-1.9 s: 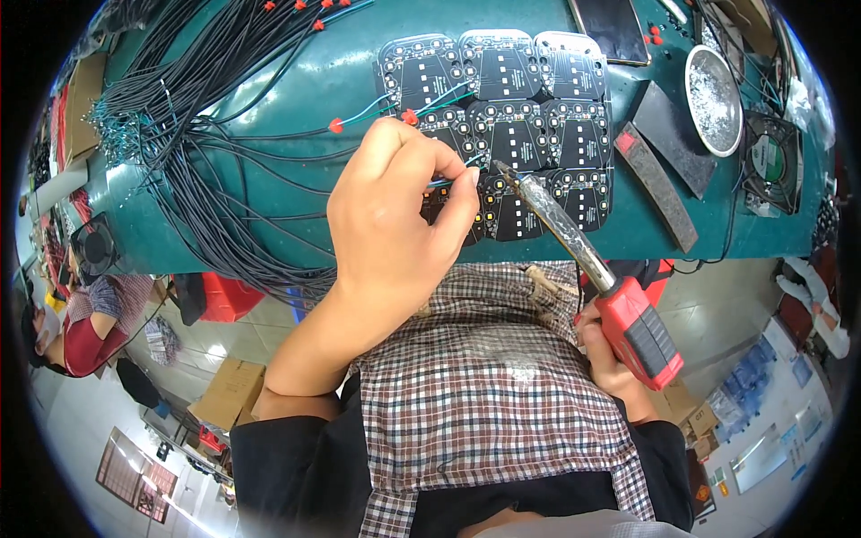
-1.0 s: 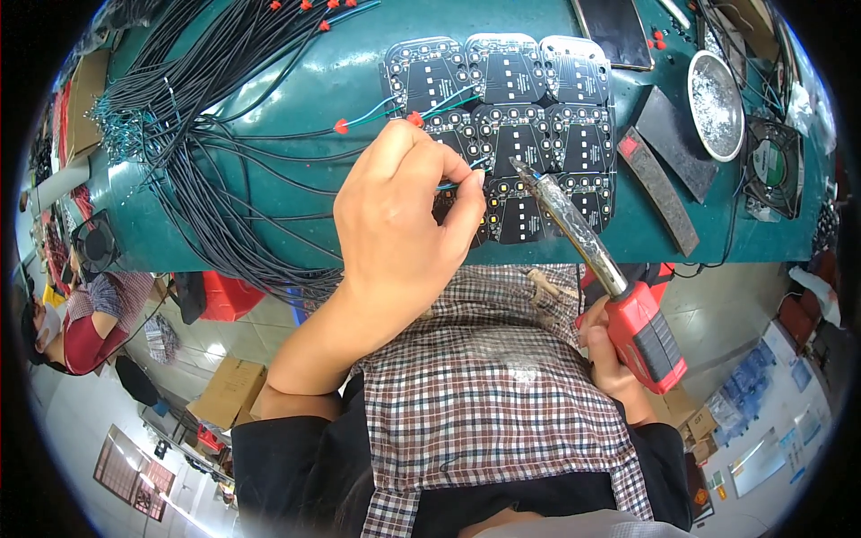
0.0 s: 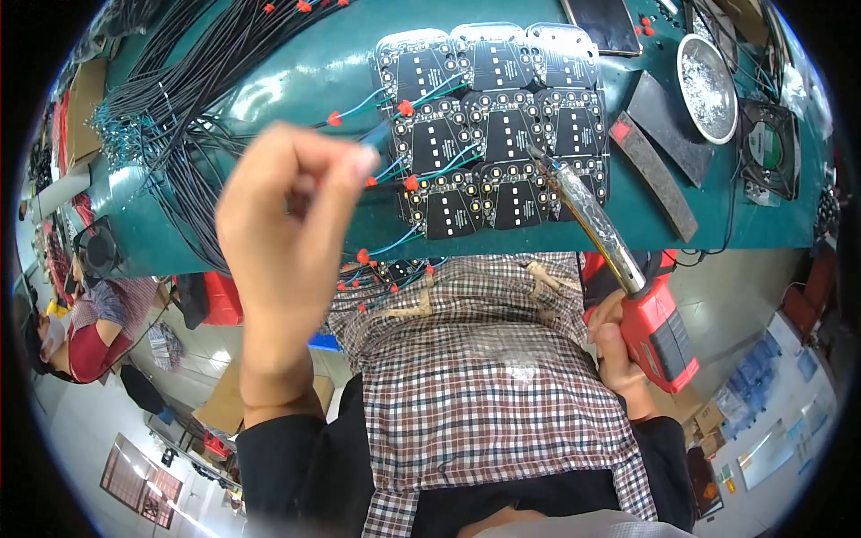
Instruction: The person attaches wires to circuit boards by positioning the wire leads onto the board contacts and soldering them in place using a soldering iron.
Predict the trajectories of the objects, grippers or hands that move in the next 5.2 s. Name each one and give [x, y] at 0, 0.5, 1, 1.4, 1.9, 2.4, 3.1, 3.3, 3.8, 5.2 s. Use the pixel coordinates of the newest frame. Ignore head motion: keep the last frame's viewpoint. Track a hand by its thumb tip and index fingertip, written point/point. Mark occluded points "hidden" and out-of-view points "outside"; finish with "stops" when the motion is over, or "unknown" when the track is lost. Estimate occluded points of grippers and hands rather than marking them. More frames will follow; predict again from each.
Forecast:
red-handled soldering iron: [640, 293] [622, 301] [597, 290] [602, 292] [596, 287] [590, 283] [599, 286] [620, 285] [659, 279] [618, 253]
black cable with red grommet: [231, 137] [302, 243] [304, 234] [303, 234] [303, 235] [303, 233] [303, 232] [301, 233] hidden hidden
left hand: [365, 153]/[345, 167] [459, 211]/[441, 221] [458, 204]/[442, 212] [459, 203]/[442, 211] [457, 197]/[440, 207] [456, 197]/[441, 205] [457, 197]/[443, 205] [456, 196]/[442, 204] [409, 140]/[391, 145] [485, 113]/[459, 116]
right hand: [588, 326]/[593, 316] [578, 336]/[586, 320] [563, 331]/[573, 314] [565, 330]/[574, 314] [562, 326]/[571, 311] [559, 321]/[567, 307] [559, 325]/[569, 310] [570, 323]/[579, 309] [610, 309]/[611, 313] [574, 303]/[585, 280]

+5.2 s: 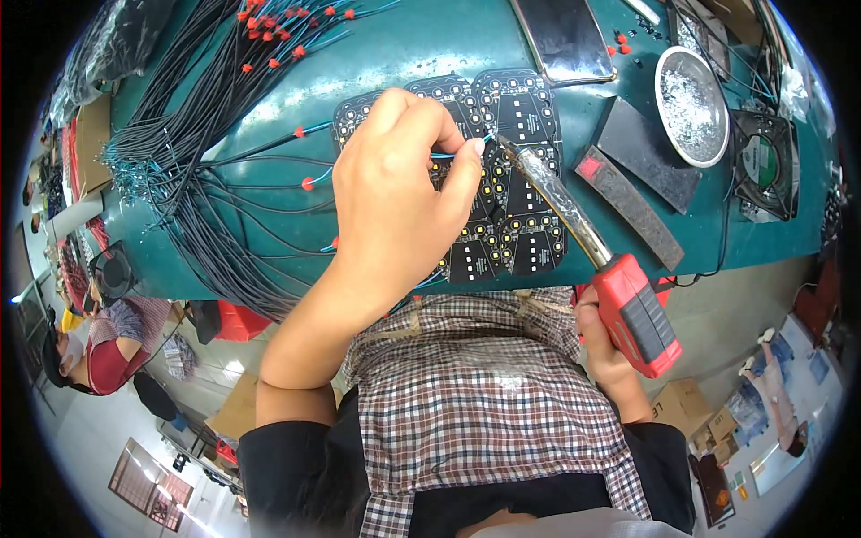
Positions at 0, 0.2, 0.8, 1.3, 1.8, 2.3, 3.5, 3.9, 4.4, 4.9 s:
red-handled soldering iron: [609, 269] [610, 269] [606, 266] [622, 271] [611, 261] [634, 264] [650, 292] [615, 306] [596, 296] [615, 301]
black cable with red grommet: hidden hidden hidden hidden hidden hidden [294, 214] [308, 207] [307, 208] [310, 198]
left hand: [471, 146]/[446, 152] [471, 147]/[446, 153] [468, 141]/[442, 147] [466, 141]/[441, 147] [465, 147]/[444, 148] [468, 145]/[447, 149] [470, 202]/[451, 199] [470, 198]/[450, 205] [467, 197]/[450, 206] [469, 191]/[453, 197]
right hand: [566, 317]/[577, 296] [566, 315]/[577, 295] [565, 314]/[577, 293] [571, 317]/[583, 296] [565, 309]/[575, 293] [580, 305]/[584, 296] [602, 322]/[603, 327] [569, 344]/[581, 326] [561, 336]/[568, 324] [571, 335]/[580, 325]

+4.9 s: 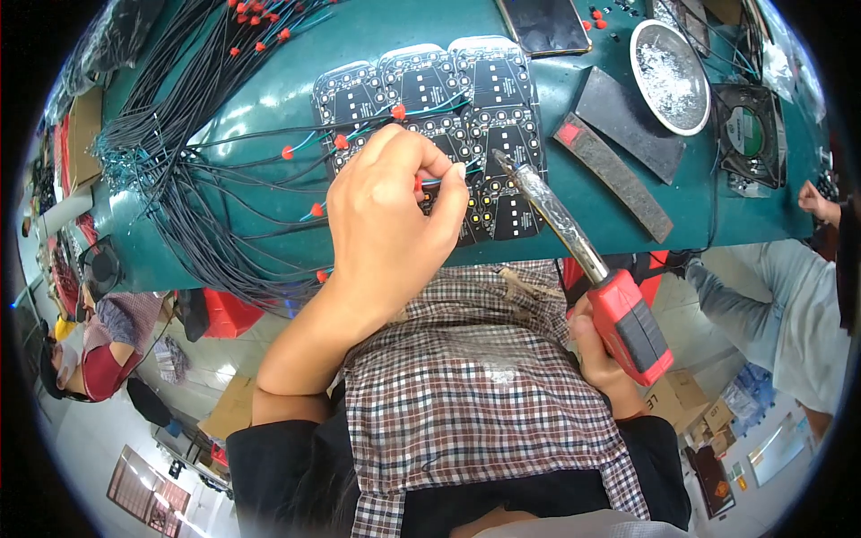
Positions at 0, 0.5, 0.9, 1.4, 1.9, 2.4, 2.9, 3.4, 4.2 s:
red-handled soldering iron: [605, 285] [564, 261] [588, 257] [615, 261] [614, 273] [599, 274] [622, 284] [603, 284] [597, 278]
black cable with red grommet: [289, 183] [266, 190] [277, 186] [311, 167] [306, 176] [306, 181] [308, 187] [313, 188] [317, 187]
left hand: [451, 173]/[434, 178] [432, 175]/[413, 185] [453, 162]/[435, 168] [469, 153]/[451, 155] [468, 166]/[447, 169] [466, 168]/[447, 173] [477, 187]/[469, 180] stops
right hand: [561, 322]/[571, 311] [549, 305]/[561, 299] [567, 306]/[581, 299] [576, 305]/[585, 297] [570, 315]/[580, 300] [561, 320]/[568, 303] [583, 322]/[585, 305] [564, 328]/[572, 312] [560, 320]/[569, 304]

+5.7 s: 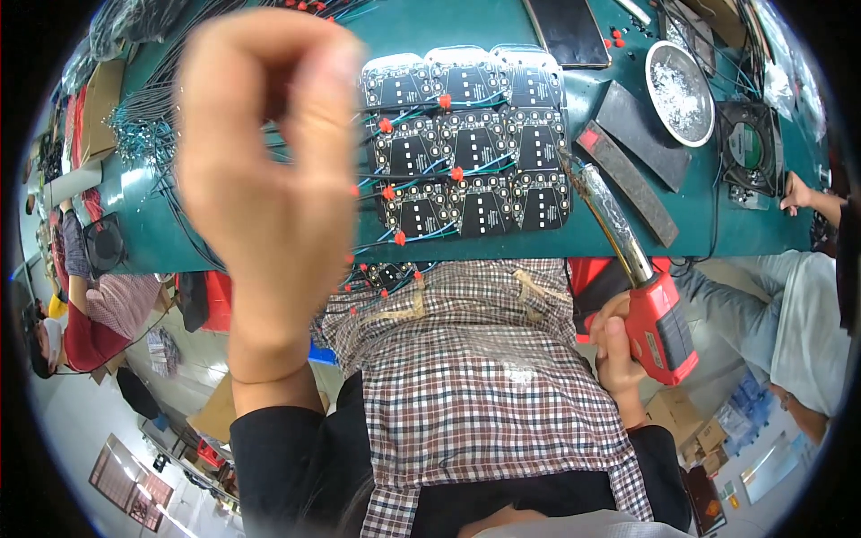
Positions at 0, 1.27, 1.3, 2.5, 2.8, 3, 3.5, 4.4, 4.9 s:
red-handled soldering iron: [646, 286] [600, 305] [599, 305] [605, 313] [615, 319] [622, 321] [674, 312] [736, 290] [743, 279]
black circuit board panel: [470, 145] [470, 145] [470, 145] [470, 145] [470, 145] [470, 145] [464, 152] [395, 269] [426, 240]
black cable with red grommet: [276, 129] [348, 201] [348, 201] [349, 203] [350, 205] [350, 205] [328, 219] hidden hidden
left hand: [336, 56]/[328, 51] [489, 217]/[477, 217] [488, 216]/[476, 217] [486, 219]/[482, 219] [487, 220]/[482, 220] [487, 220]/[482, 221] [463, 239]/[479, 207] [396, 295]/[422, 268] [449, 260]/[454, 225]
right hand: [603, 318]/[598, 323] [565, 344]/[576, 327] [566, 344]/[576, 326] [570, 352]/[578, 335] [573, 354]/[581, 339] [577, 353]/[583, 340] [626, 337]/[619, 337] [683, 303]/[671, 302] [704, 292]/[697, 290]

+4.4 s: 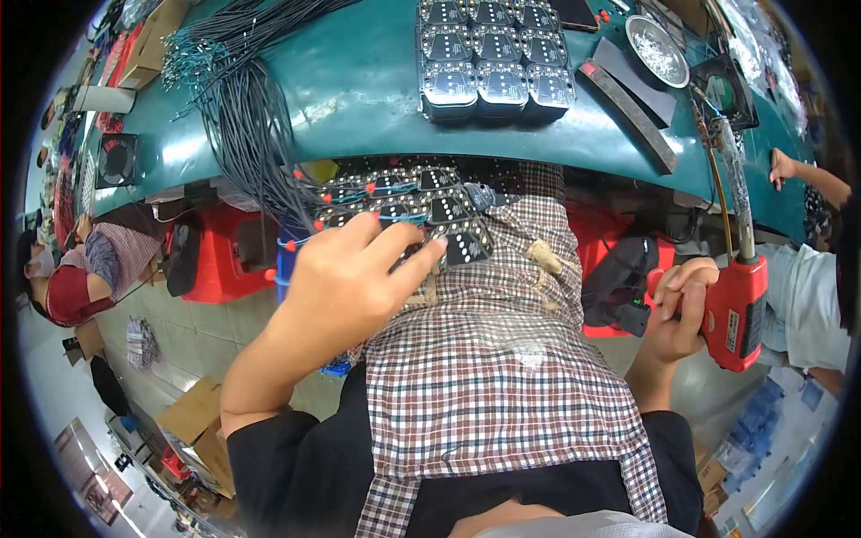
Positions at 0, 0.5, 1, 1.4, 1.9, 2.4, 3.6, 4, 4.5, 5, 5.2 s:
red-handled soldering iron: [744, 265] [748, 254] [789, 250] [755, 259] [607, 292] [596, 280] [608, 281] [604, 277] [635, 277] [642, 264] [647, 259]
black circuit board panel: [410, 213] [438, 215] [411, 229] stops
black cable with red grommet: hidden hidden [256, 22] [263, 21] [290, 152] [296, 152] [298, 154] [298, 155] [294, 153] [278, 146] [278, 146]
left hand: [400, 271]/[431, 242] [453, 259]/[462, 223] outside outside [427, 172]/[411, 177] [431, 167]/[415, 173] [431, 179]/[420, 173] [433, 176]/[420, 174] [433, 177]/[419, 168] [354, 17]/[343, 9] [355, 31]/[354, 23]
right hand: [694, 286]/[681, 289] [713, 274]/[706, 275] [759, 286]/[779, 280] [708, 296]/[707, 290] [570, 341]/[578, 318] [560, 337]/[567, 314] [567, 338]/[575, 318] [565, 338]/[571, 317] [586, 323]/[591, 326] [599, 310]/[597, 322] [605, 302]/[603, 313]

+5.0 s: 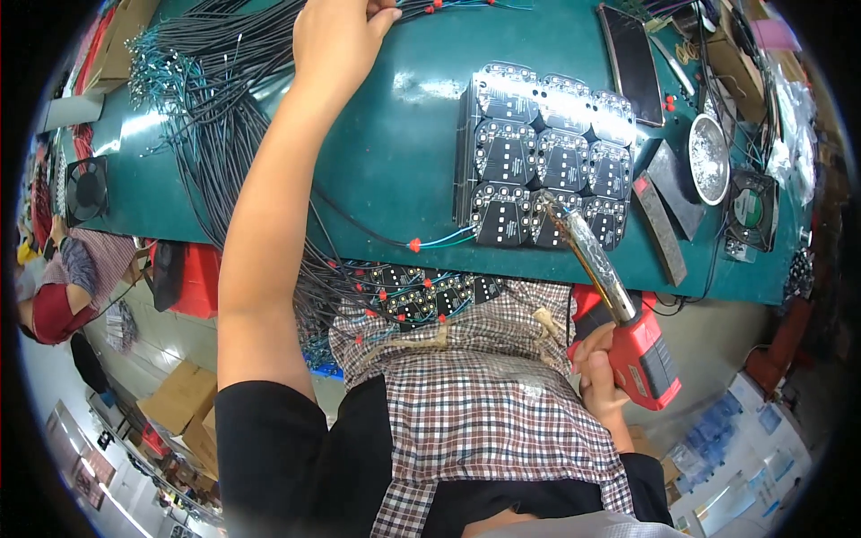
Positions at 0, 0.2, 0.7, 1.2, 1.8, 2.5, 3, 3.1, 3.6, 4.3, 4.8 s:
red-handled soldering iron: [630, 320] [635, 317] [625, 311] [599, 304] [594, 298] [601, 304] [599, 303] [600, 305] [633, 307] [640, 307] [619, 284]
black cable with red grommet: [269, 67] [272, 77] [307, 170] [313, 174] [312, 173] [313, 174] [311, 174] [312, 174] [315, 188] stops
black cable with red grommet: hidden hidden hidden hidden hidden hidden hidden hidden hidden [290, 60] [339, 78]
left hand: [386, 17]/[375, 7] [389, 40]/[387, 28] [441, 186]/[429, 180] [461, 184]/[441, 186] [459, 187]/[442, 188] [461, 196]/[447, 192] [460, 195]/[448, 192] [459, 195]/[448, 192] [443, 128]/[425, 108] outside [462, 133]/[452, 131]
right hand: [588, 354]/[585, 358] [595, 348]/[591, 352] [573, 348]/[574, 339] [555, 348]/[566, 327] [553, 347]/[564, 325] [559, 352]/[567, 331] [558, 351]/[566, 333] [559, 351]/[566, 334] [586, 341]/[588, 347] [592, 337]/[594, 346] [561, 333]/[567, 314]

